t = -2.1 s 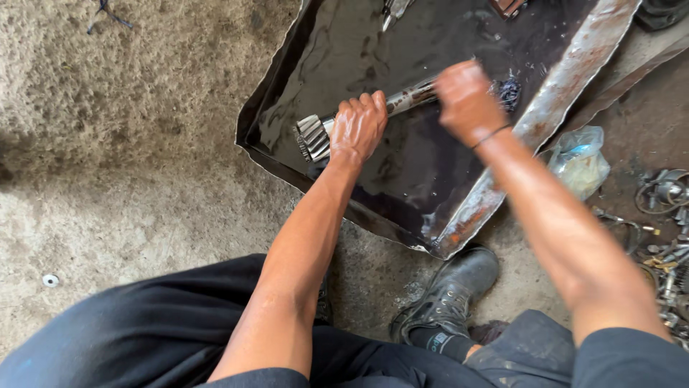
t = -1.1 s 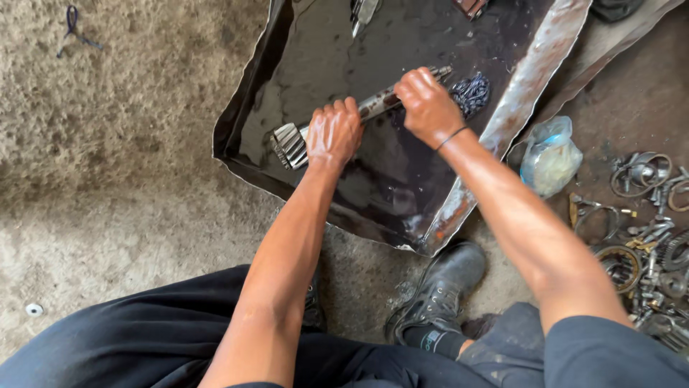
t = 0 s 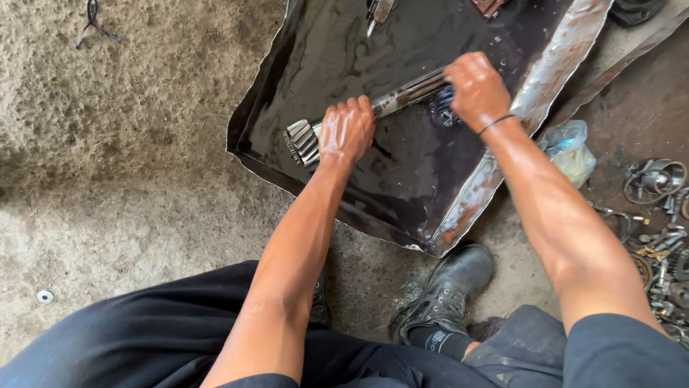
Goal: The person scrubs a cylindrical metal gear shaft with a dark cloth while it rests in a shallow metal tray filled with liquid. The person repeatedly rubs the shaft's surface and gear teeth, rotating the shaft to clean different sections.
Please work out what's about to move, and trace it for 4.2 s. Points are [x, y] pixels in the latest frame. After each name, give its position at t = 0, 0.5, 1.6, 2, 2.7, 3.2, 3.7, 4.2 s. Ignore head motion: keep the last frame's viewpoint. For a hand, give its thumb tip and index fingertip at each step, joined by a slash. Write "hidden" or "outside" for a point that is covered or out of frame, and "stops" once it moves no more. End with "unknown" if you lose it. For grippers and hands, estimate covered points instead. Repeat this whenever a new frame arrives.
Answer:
dark frayed cloth: [442, 106] [483, 97] [434, 108] [432, 106] [456, 103] [482, 104] [453, 107] [445, 106]
left hand: [361, 117]/[359, 116] [364, 114]/[360, 115] [359, 118]/[357, 117] [360, 118]/[357, 117] [363, 123]/[358, 118] [367, 136]/[351, 116] [356, 121]/[354, 111] [357, 120]/[354, 118]
right hand: [449, 86]/[441, 80] [429, 100]/[421, 92] [440, 89]/[431, 81] [437, 89]/[430, 84] [473, 85]/[471, 85] [444, 136]/[436, 128] [466, 82]/[464, 76] [449, 82]/[451, 77]

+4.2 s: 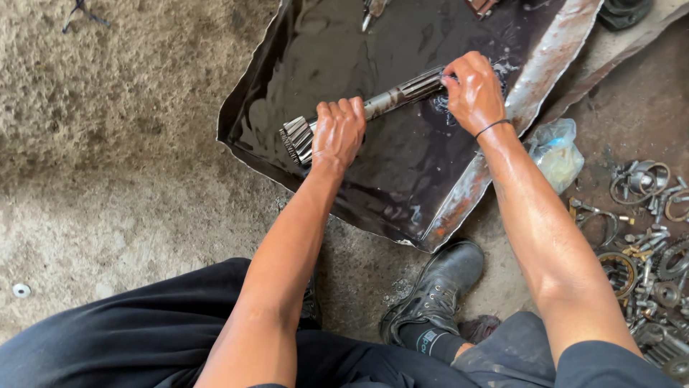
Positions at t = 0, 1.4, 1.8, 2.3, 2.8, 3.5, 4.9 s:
dark frayed cloth: [441, 105] [483, 98] [493, 90] [491, 90] [438, 96] [436, 99] [442, 103]
right hand: [447, 80]/[450, 75] [425, 100]/[422, 93] [437, 97]/[432, 87] [430, 93]/[424, 88] [449, 78]/[442, 73] [449, 82]/[451, 68] [454, 79]/[450, 74]

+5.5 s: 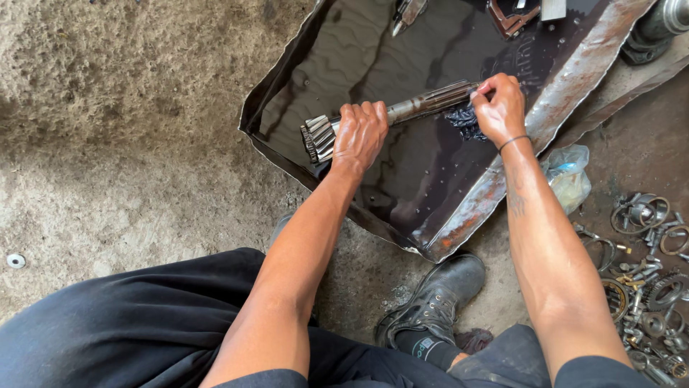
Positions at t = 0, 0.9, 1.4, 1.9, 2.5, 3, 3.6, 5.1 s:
dark frayed cloth: [465, 120] [502, 110] [467, 123] [468, 119] [470, 116] [471, 113] [464, 114] [507, 99]
right hand: [477, 93]/[485, 91] [444, 122]/[451, 119] [488, 94]/[494, 94] [475, 93]/[473, 88] [470, 93]/[466, 90] [471, 90]/[475, 85] [469, 88]/[474, 85] [456, 94]/[458, 96]

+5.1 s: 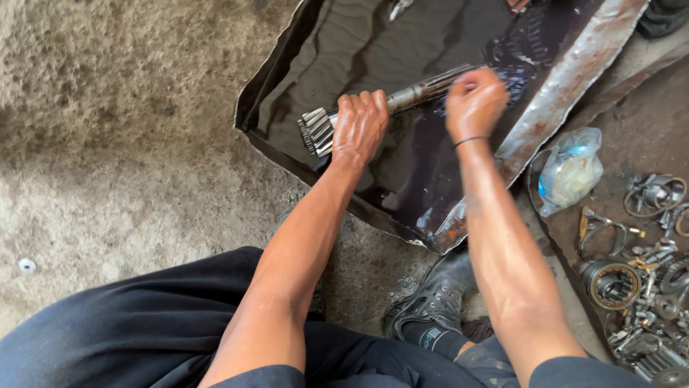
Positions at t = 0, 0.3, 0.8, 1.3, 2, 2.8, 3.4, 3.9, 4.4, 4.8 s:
dark frayed cloth: [510, 84] [446, 106] [483, 102] [442, 111] [422, 120] [404, 132] [477, 117] [453, 115] [448, 116] [445, 117]
right hand: [456, 81]/[459, 83] [471, 77]/[468, 79] [449, 90]/[446, 94] [477, 67]/[474, 72] [449, 94]/[449, 96] [452, 92]/[448, 93] [440, 100]/[436, 102] [484, 76]/[486, 76] [482, 77]/[484, 79] [476, 79]/[480, 80]

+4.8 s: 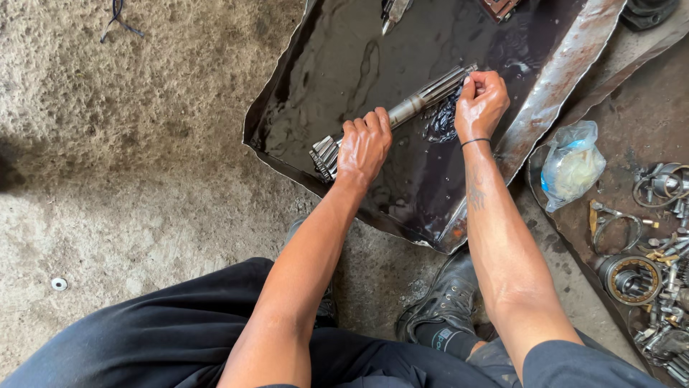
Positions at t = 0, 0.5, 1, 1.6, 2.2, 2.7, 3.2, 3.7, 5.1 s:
dark frayed cloth: [441, 119] [482, 100] [441, 122] [430, 129] [410, 132] [424, 128] [427, 133] [473, 113] [428, 121]
left hand: [374, 131]/[372, 110] [376, 130]/[375, 112] [376, 131]/[375, 116] [374, 135]/[374, 125] [373, 132]/[372, 119] [375, 134]/[376, 121] [373, 135]/[373, 126] [374, 130]/[374, 120] [367, 130]/[366, 114]
right hand: [468, 79]/[471, 79] [446, 99]/[447, 98] [478, 70]/[475, 73] [460, 88]/[459, 88] [445, 94]/[444, 95] [442, 101]/[440, 103] [453, 90]/[450, 92] [432, 99]/[435, 101] [452, 75]/[449, 77]

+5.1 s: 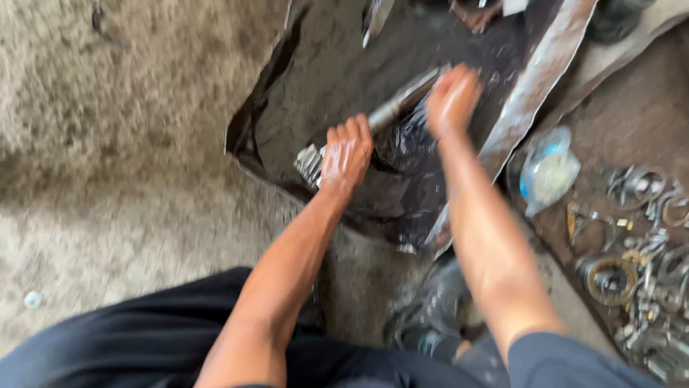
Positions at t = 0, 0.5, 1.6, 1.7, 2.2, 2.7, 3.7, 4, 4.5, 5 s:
dark frayed cloth: [415, 129] [449, 120] [415, 128] [415, 128] [416, 123] [449, 117] [424, 135] stops
left hand: [356, 138]/[355, 123] [358, 134]/[355, 123] [354, 140]/[352, 127] [356, 138]/[355, 124] [356, 138]/[354, 130] [356, 136]/[355, 126] [361, 131]/[357, 113] stops
right hand: [435, 85]/[433, 88] [416, 97]/[416, 100] [435, 79]/[435, 81] [421, 88]/[422, 88] [434, 82]/[432, 83] [405, 104]/[405, 104] [440, 92]/[443, 94] [438, 83]/[442, 82] [436, 84]/[438, 83] [431, 92]/[433, 88]

